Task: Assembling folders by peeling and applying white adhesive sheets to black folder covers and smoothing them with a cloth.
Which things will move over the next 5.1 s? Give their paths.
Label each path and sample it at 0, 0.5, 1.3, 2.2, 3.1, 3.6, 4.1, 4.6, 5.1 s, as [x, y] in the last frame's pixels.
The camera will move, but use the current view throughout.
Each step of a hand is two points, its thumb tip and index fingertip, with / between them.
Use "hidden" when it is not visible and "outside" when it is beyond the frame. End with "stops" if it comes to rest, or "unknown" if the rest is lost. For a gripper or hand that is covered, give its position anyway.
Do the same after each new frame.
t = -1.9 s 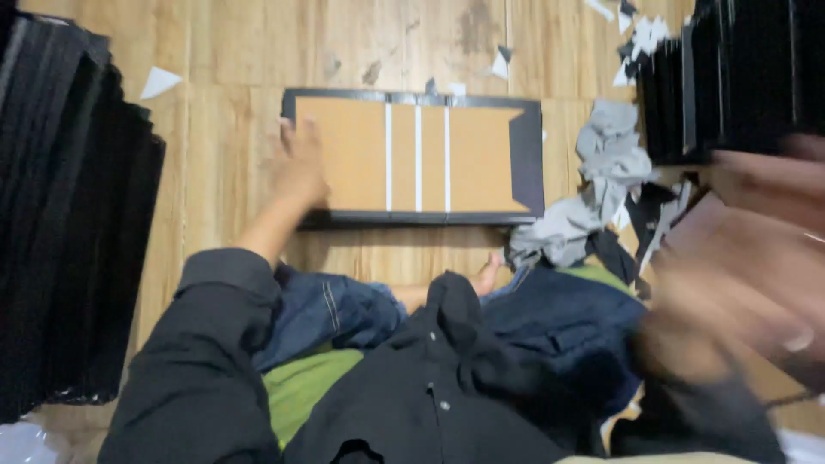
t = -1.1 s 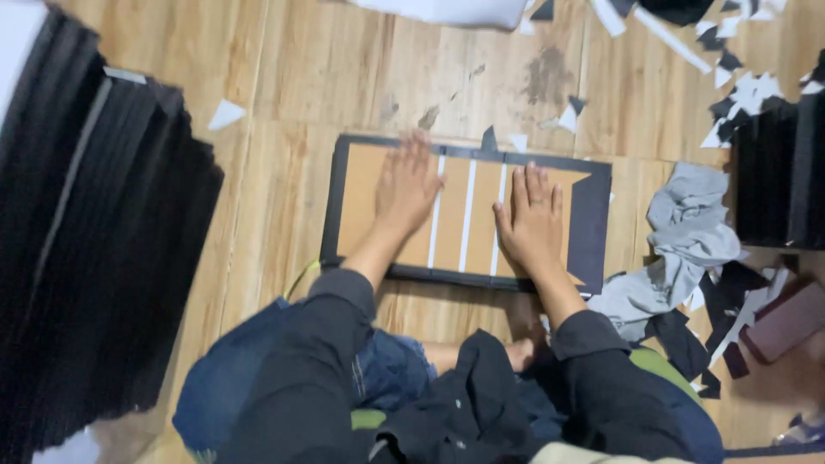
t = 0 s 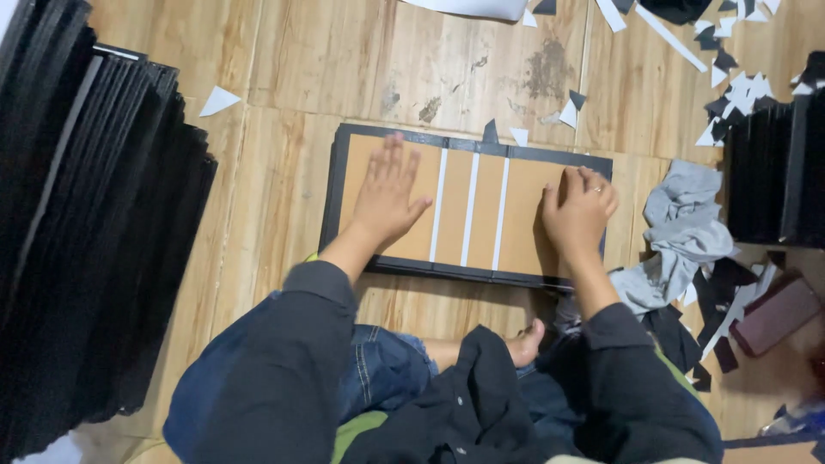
white adhesive sheet: [467, 8] [467, 8] [441, 118] [514, 208] [480, 194] stops
left hand: [433, 199]/[416, 151] [430, 214]/[443, 163] [417, 204]/[406, 192] [320, 126]/[273, 116] [356, 141]/[350, 126] [349, 140]/[348, 128] [350, 139]/[349, 129] [351, 139]/[352, 129] [500, 168]/[507, 126]
right hand: [551, 187]/[568, 172] outside [476, 162]/[461, 169] [737, 215]/[793, 221] [605, 191]/[601, 179] [603, 189]/[599, 175] [606, 183]/[606, 165] [606, 184]/[604, 167] [576, 164]/[588, 137]

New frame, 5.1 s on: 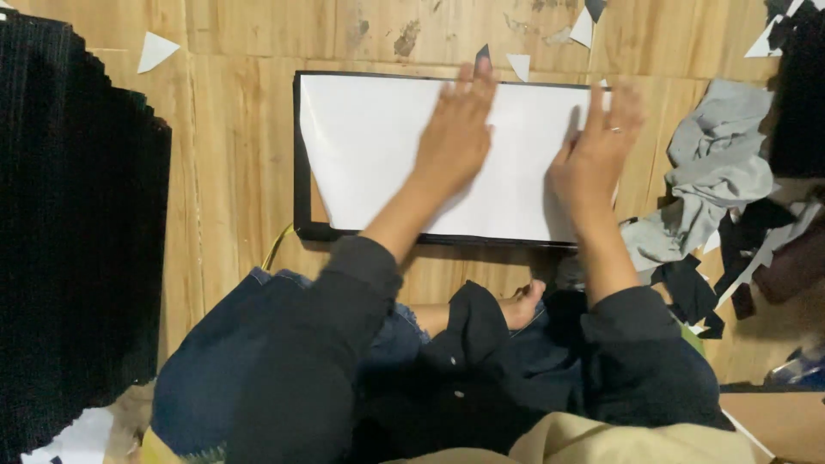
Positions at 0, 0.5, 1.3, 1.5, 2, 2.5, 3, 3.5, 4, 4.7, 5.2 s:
grey cloth: [709, 168] [709, 168] [631, 176] [440, 180] [545, 159] [656, 227] [525, 182] [570, 281] [528, 158] [515, 231] [506, 222]
left hand: [487, 125]/[494, 71] [365, 123]/[346, 82] [394, 156]/[373, 115] [379, 158]/[359, 116] [368, 155]/[348, 117] [374, 167]/[345, 129] [374, 156]/[352, 116] [371, 160]/[347, 119] [377, 156]/[350, 116] [378, 156]/[349, 115] [352, 126]/[314, 85]
right hand: [580, 116]/[596, 81] [578, 149]/[612, 112] [633, 203]/[694, 134] [387, 213]/[389, 175] [510, 173]/[526, 137] [730, 154]/[742, 166] [507, 177]/[481, 154] [555, 264]/[549, 249] [507, 137]/[498, 123] [450, 197]/[434, 179] [464, 196]/[442, 180]

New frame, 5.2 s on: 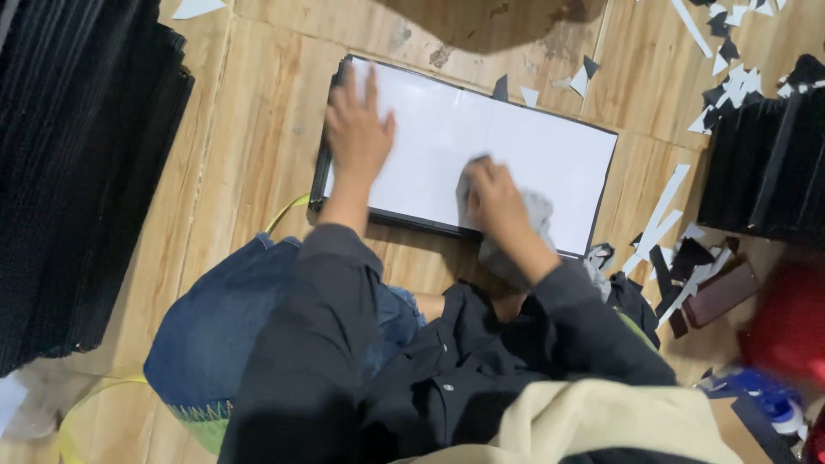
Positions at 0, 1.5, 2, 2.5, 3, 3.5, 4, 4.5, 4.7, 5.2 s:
grey cloth: [513, 222] [533, 229] [562, 267] [624, 229] [459, 221] [462, 227] [468, 183] [507, 270] [510, 265] [641, 263]
left hand: [392, 112]/[371, 66] [347, 99]/[328, 77] [344, 102]/[325, 90] [337, 102]/[323, 88] [338, 99]/[323, 89] [341, 101]/[324, 90] [341, 101]/[324, 91] [446, 165]/[446, 128] [427, 170]/[433, 135] [358, 142]/[338, 108]
right hand: [482, 193]/[467, 174] [557, 147]/[573, 112] [652, 202]/[641, 218] [694, 155]/[693, 178] [434, 192]/[423, 173] [432, 190]/[421, 173] [443, 123]/[419, 80] [440, 262]/[414, 237] [535, 244]/[504, 229] unknown

